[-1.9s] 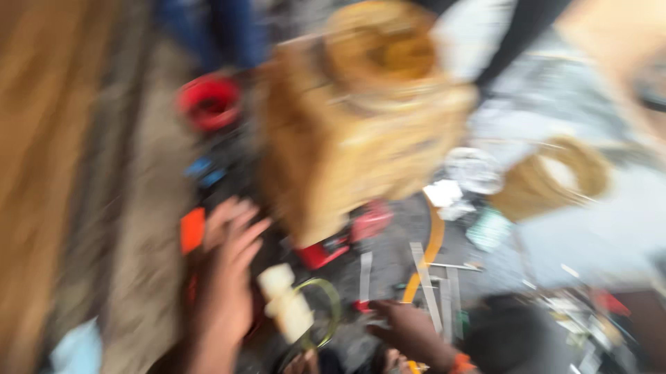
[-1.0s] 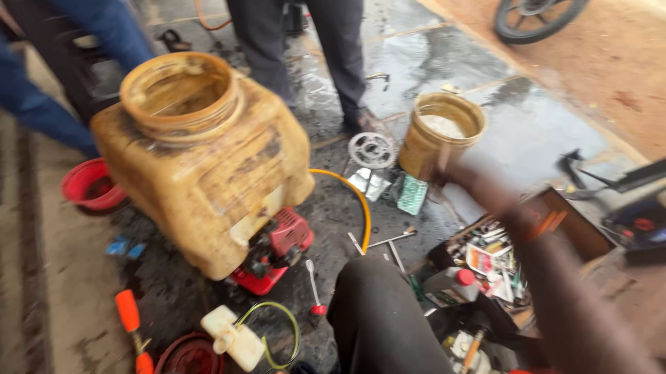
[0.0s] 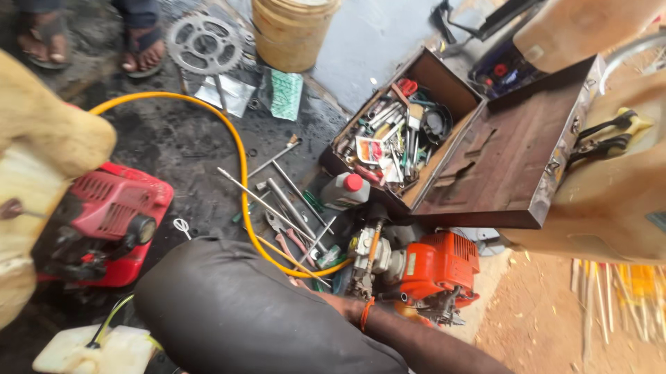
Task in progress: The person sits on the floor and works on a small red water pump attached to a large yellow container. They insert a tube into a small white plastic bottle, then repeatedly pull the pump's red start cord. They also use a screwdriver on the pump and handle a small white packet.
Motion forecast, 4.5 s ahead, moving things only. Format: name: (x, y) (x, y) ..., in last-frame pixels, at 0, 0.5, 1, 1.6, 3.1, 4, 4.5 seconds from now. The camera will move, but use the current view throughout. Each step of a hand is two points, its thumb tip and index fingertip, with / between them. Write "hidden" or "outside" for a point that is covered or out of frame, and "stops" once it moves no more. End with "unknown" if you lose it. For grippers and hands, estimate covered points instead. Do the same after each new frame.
right hand: (292, 289)/(268, 295) (296, 250)/(277, 248) (278, 269)/(261, 217) (240, 183)/(235, 146) (122, 265)/(115, 229) (117, 269)/(67, 217) (123, 268)/(71, 214)

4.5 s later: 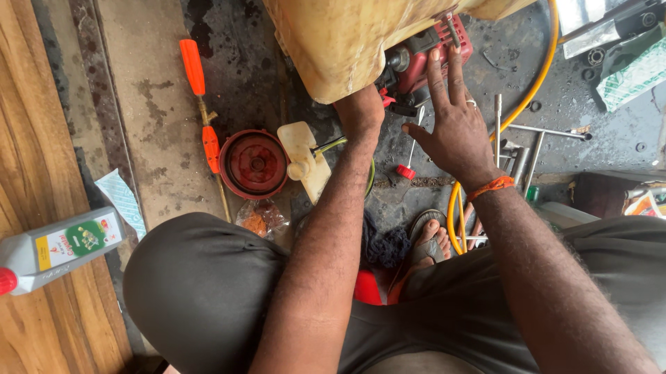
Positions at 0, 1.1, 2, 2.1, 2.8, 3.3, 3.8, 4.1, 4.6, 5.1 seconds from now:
left hand: (363, 72)/(361, 65) (361, 71)/(359, 60) (363, 85)/(355, 78) (362, 80)/(354, 75) (354, 72)/(338, 72) (356, 67)/(339, 65) stops

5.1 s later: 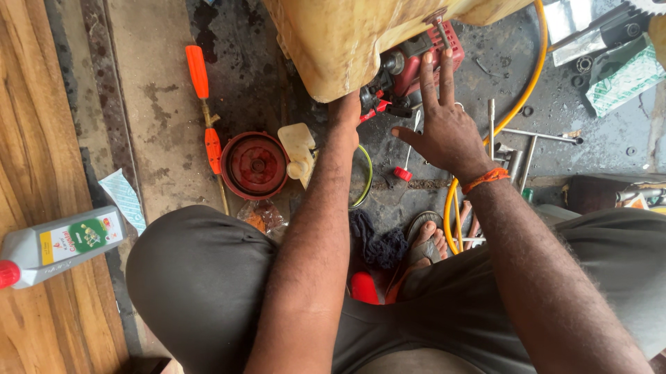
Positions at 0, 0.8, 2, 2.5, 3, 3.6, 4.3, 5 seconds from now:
left hand: (356, 70)/(341, 69) (355, 72)/(340, 72) (355, 71)/(340, 69) (378, 90)/(341, 67) (391, 91)/(345, 66) (385, 97)/(339, 76) (428, 151)/(407, 151) (371, 103)/(345, 78)
right hand: (395, 134)/(434, 54) (394, 134)/(433, 54) (394, 135)/(434, 56) (397, 136)/(432, 54) (456, 111)/(478, 52) outside (434, 107)/(450, 76) (404, 113)/(394, 90)

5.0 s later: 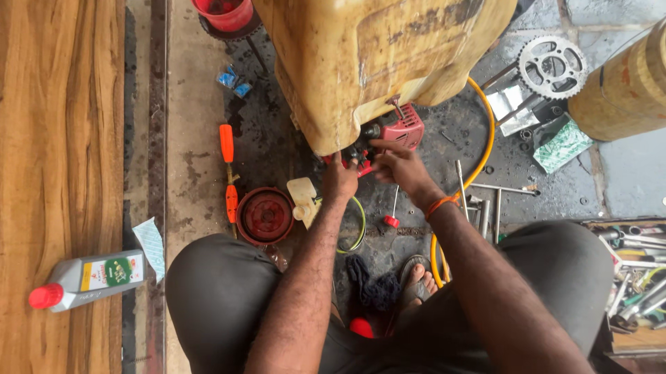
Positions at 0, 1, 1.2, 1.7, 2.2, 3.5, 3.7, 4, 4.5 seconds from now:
left hand: (359, 159)/(339, 142) (373, 151)/(348, 157) (371, 146)/(344, 148) (374, 155)/(349, 143) (360, 141)/(346, 148) (338, 127)/(331, 131) (341, 122)/(328, 118) (359, 127)/(349, 124) (350, 124)/(342, 118)
right hand: (382, 162)/(375, 148) (385, 154)/(404, 107) (383, 153)/(405, 105) (383, 158)/(406, 106) (381, 157)/(408, 104) (381, 152)/(406, 103) (378, 152)/(405, 103) (388, 147)/(412, 100) (381, 153)/(406, 105)

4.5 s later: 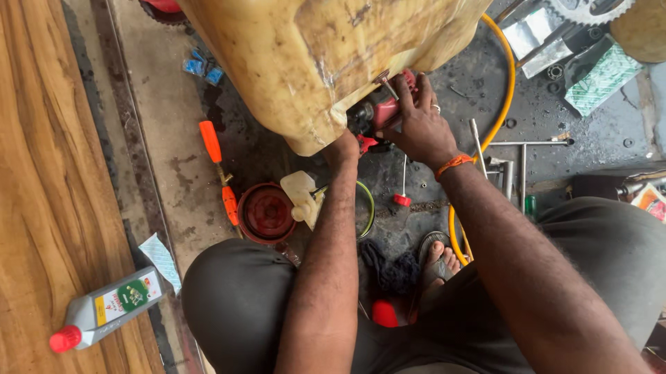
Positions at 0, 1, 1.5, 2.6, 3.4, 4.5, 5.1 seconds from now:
left hand: (337, 106)/(328, 98) (339, 115)/(330, 107) (338, 112)/(331, 104) (346, 119)/(338, 115) (498, 264)/(499, 248) (281, 170)/(277, 166) (328, 141)/(327, 136)
right hand: (378, 137)/(401, 73) (376, 138)/(402, 74) (379, 137)/(401, 74) (378, 242)/(370, 200) (393, 184)/(409, 149) (398, 215)/(400, 170) (443, 224)/(448, 179)

